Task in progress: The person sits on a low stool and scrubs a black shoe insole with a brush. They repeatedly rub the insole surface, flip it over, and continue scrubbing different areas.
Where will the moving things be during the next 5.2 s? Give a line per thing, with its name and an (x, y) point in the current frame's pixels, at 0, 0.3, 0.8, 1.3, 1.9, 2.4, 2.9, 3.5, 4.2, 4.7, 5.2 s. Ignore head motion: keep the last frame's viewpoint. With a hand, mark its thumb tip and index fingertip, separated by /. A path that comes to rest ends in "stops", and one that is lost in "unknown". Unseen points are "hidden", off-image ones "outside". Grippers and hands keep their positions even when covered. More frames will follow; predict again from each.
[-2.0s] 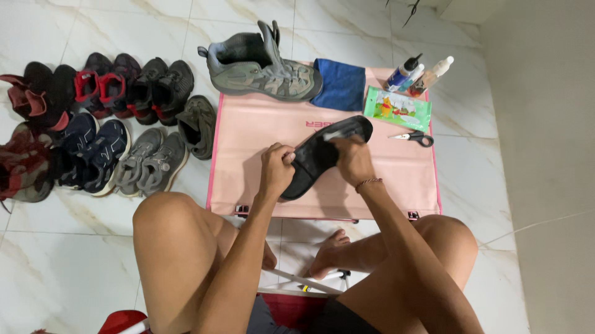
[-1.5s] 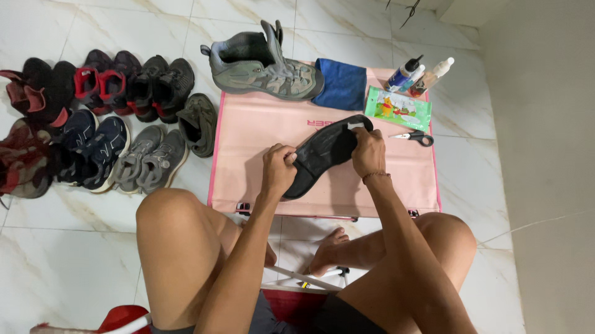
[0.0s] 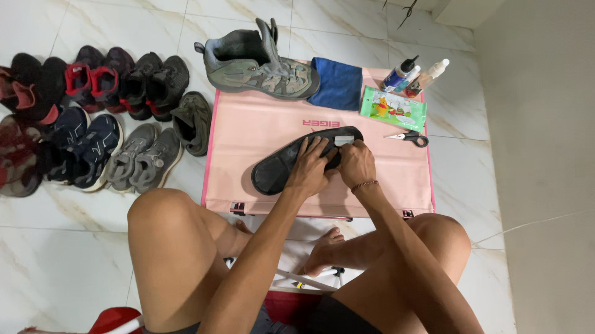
small gray and brown sandpaper scrubber: (345, 141) (342, 139) (340, 138) (337, 143) (340, 145) (341, 134) (338, 144) (337, 142) (331, 145) (383, 109) (336, 137)
right hand: (342, 153)/(345, 154) (343, 144)/(345, 146) (344, 141)/(346, 144) (339, 147)/(341, 149) (347, 150)/(350, 154) (347, 139)/(348, 140) (348, 149)/(349, 153) (342, 149)/(343, 148) (334, 147)/(334, 146) (388, 111)/(386, 102) (340, 144)/(338, 143)

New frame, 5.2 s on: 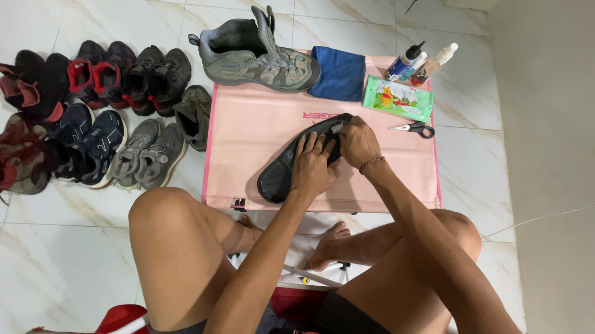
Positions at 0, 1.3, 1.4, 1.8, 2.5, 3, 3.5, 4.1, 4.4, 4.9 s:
small gray and brown sandpaper scrubber: (338, 128) (339, 125) (338, 125) (337, 128) (337, 132) (365, 95) (336, 127) (333, 132) (331, 134) (338, 128)
right hand: (343, 135)/(340, 135) (343, 128)/(344, 128) (343, 129)/(344, 129) (340, 134)/(341, 132) (340, 133)/(340, 131) (362, 94)/(364, 91) (339, 132)/(339, 131) (336, 136)/(335, 136) (335, 137)/(332, 137) (344, 132)/(343, 132)

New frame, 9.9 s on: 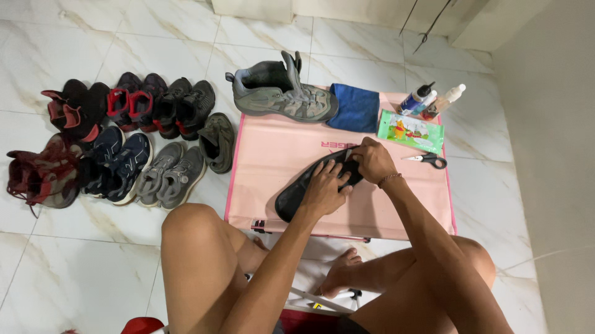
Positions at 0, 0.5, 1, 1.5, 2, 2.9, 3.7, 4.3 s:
small gray and brown sandpaper scrubber: (351, 155) (353, 163) (410, 118) (359, 152) (357, 161) (355, 161) (356, 154) (362, 157)
right hand: (351, 158)/(350, 157) (355, 165)/(353, 161) (405, 116)/(407, 110) (362, 157)/(361, 156) (360, 162)/(360, 161) (360, 166)/(358, 165) (358, 160)/(359, 159) (361, 159)/(362, 156)

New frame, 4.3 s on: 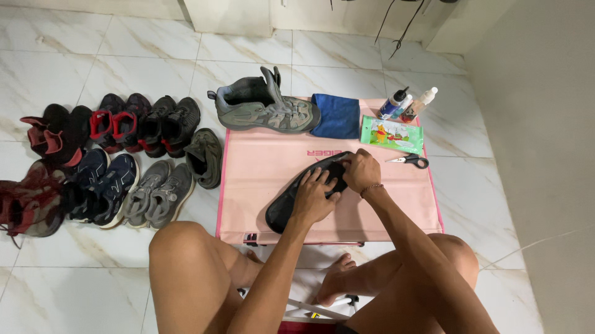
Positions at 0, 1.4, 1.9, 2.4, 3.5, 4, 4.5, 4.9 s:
small gray and brown sandpaper scrubber: (346, 162) (340, 163) (335, 170) (342, 164) (340, 169) (353, 166) (424, 128) (412, 131)
left hand: (339, 195)/(337, 180) (336, 194)/(336, 179) (336, 196)/(336, 179) (339, 195)/(337, 179) (335, 195)/(336, 179) (337, 195)/(337, 179) (316, 174)/(316, 156) (305, 166)/(307, 161)
right hand: (345, 164)/(346, 162) (341, 165)/(341, 164) (341, 172)/(339, 172) (345, 167)/(344, 166) (342, 171)/(341, 169) (347, 167)/(346, 162) (422, 123)/(427, 121) (413, 126)/(417, 123)

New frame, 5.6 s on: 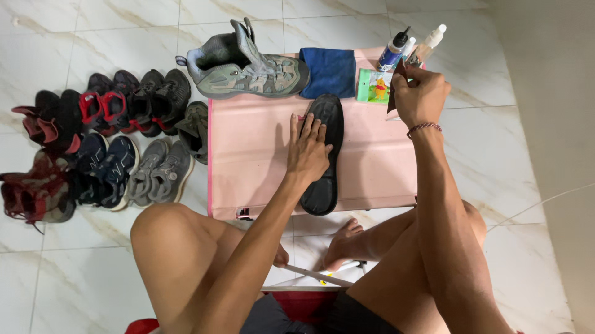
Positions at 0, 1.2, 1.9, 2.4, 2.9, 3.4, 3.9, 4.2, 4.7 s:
small gray and brown sandpaper scrubber: (396, 87) (369, 116) (371, 110) (351, 117) (351, 121) (322, 113) (301, 133) (305, 117) (304, 131)
left hand: (333, 142)/(323, 125) (317, 137)/(314, 120) (341, 186)/(340, 181) (325, 185)/(324, 161) (318, 162)/(312, 146) (296, 142)/(297, 141) (294, 141)/(299, 147) (296, 141)/(302, 143) (296, 143)/(301, 141)
right hand: (395, 79)/(401, 72) (367, 108)/(365, 105) (369, 103)/(368, 100) (345, 114)/(343, 111) (347, 120)/(345, 117) (322, 121)/(323, 121) (306, 137)/(306, 142) (310, 124)/(311, 127) (306, 137)/(306, 143)

